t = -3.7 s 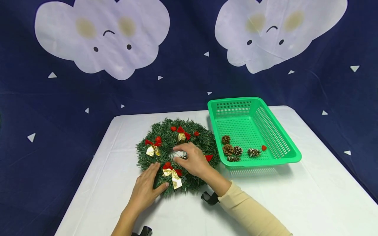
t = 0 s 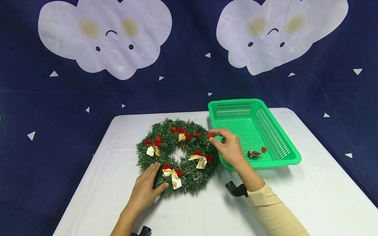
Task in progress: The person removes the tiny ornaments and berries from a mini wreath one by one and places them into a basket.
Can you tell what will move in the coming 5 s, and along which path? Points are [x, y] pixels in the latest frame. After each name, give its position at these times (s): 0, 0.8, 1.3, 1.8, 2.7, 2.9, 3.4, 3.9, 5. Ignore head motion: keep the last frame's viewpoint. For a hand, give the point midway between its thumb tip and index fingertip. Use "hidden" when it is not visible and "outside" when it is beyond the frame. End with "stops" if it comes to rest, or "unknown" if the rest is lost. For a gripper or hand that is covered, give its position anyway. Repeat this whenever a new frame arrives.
small red berry ornament: [211, 135] [224, 134] [231, 133] [234, 134] [243, 147] stops
right hand: [210, 136] [224, 134] [230, 133] [234, 133] [238, 133] [236, 133] [221, 133] [209, 131] [195, 130]

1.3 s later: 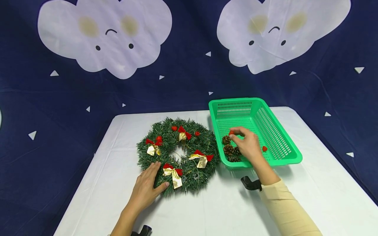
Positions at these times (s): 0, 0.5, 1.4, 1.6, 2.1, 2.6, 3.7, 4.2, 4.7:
small red berry ornament: [232, 133] [235, 134] [244, 147] stops
right hand: [230, 133] [235, 133] [239, 133] [237, 132] [222, 132] [210, 130] [195, 129] stops

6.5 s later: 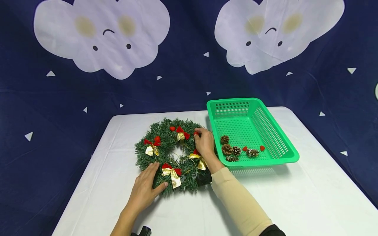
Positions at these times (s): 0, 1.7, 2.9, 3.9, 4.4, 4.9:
small red berry ornament: [196, 133] [202, 125] [221, 130] [233, 134] [234, 157] [234, 157]
right hand: [195, 132] [202, 124] [221, 128] [233, 132] stops

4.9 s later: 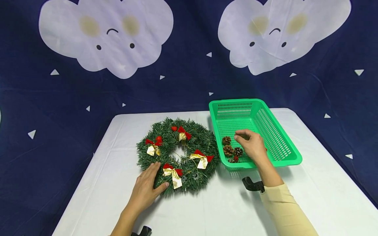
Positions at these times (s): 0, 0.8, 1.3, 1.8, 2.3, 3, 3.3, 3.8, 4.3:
right hand: [236, 134] [223, 129] [210, 123] [199, 120] [188, 119] [175, 122] [173, 123] [172, 126] [173, 127]

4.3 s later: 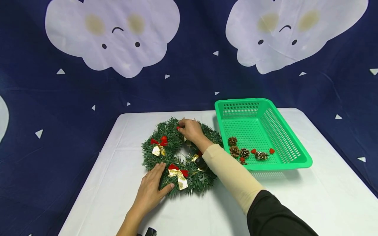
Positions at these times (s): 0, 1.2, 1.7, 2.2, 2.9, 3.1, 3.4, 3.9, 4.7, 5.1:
small red berry ornament: [178, 128] [180, 131] [180, 129] [180, 126] [185, 124] [189, 124] [202, 123] [218, 124] [236, 133] [241, 137]
right hand: [179, 127] [180, 130] [180, 129] [179, 126] [184, 123] [189, 122] [201, 122] [219, 123] [236, 132] [241, 136]

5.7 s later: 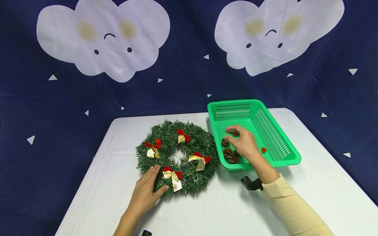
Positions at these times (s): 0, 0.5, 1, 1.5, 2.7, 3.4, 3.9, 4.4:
right hand: [226, 133] [210, 131] [192, 130] [178, 128] [156, 136] [156, 139] [157, 141] [158, 143]

